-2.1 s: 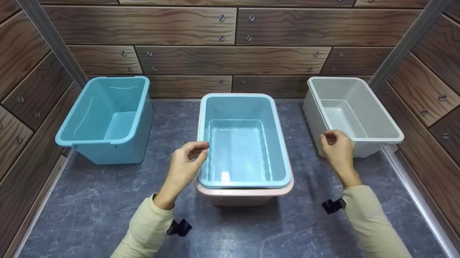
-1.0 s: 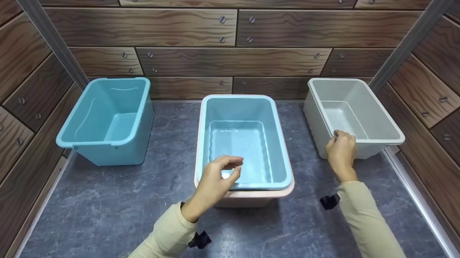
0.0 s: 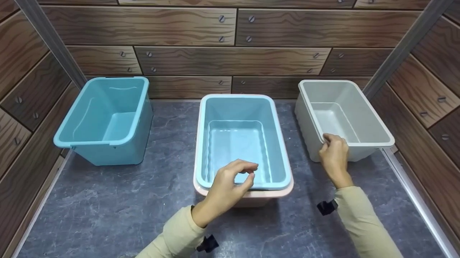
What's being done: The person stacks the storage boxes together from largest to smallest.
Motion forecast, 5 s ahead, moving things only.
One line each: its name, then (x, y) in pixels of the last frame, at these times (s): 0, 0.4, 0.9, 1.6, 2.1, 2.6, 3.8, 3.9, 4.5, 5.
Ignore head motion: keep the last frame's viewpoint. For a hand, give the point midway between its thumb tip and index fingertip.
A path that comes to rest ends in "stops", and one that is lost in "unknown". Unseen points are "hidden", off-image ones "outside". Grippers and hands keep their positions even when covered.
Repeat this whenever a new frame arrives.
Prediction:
light gray plastic storage box: (340, 118) (340, 119) (340, 119) (337, 121) (335, 123) (335, 124) (326, 131) stops
left hand: (262, 173) (275, 182) (297, 204) (312, 214) (311, 200) (312, 193) (307, 185) (307, 186) (307, 183) (305, 177)
right hand: (330, 142) (330, 144) (331, 148) (326, 151) (323, 152) (324, 152) (310, 158) (308, 156) (341, 144) (369, 152)

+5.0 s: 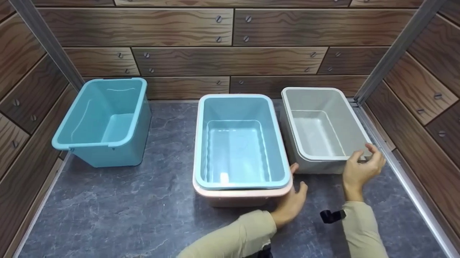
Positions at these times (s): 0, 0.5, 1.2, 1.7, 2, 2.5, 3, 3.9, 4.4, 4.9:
left hand: (304, 175) (307, 170) (310, 169) (309, 173) (307, 174) (303, 171) (299, 163) (299, 159) (302, 162) (305, 161)
right hand: (367, 150) (376, 156) (374, 156) (373, 158) (372, 159) (374, 164) (372, 162) (369, 162) (374, 163) (378, 165)

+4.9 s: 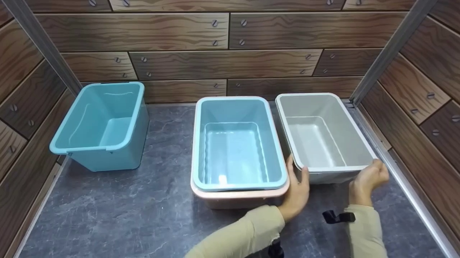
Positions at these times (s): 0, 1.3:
light gray plastic storage box: (322, 136) (331, 134)
right hand: (374, 164) (388, 163)

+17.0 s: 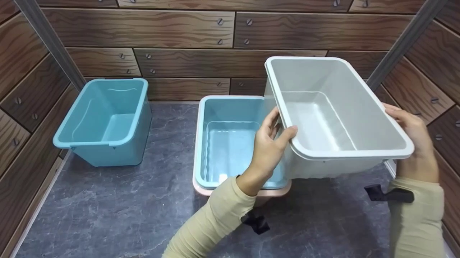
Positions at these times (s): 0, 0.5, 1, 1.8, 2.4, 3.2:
light gray plastic storage box: (331, 116) (326, 116) (324, 118) (315, 118) (305, 118) (298, 118)
left hand: (291, 120) (285, 119) (281, 119) (270, 120) (259, 120) (251, 121)

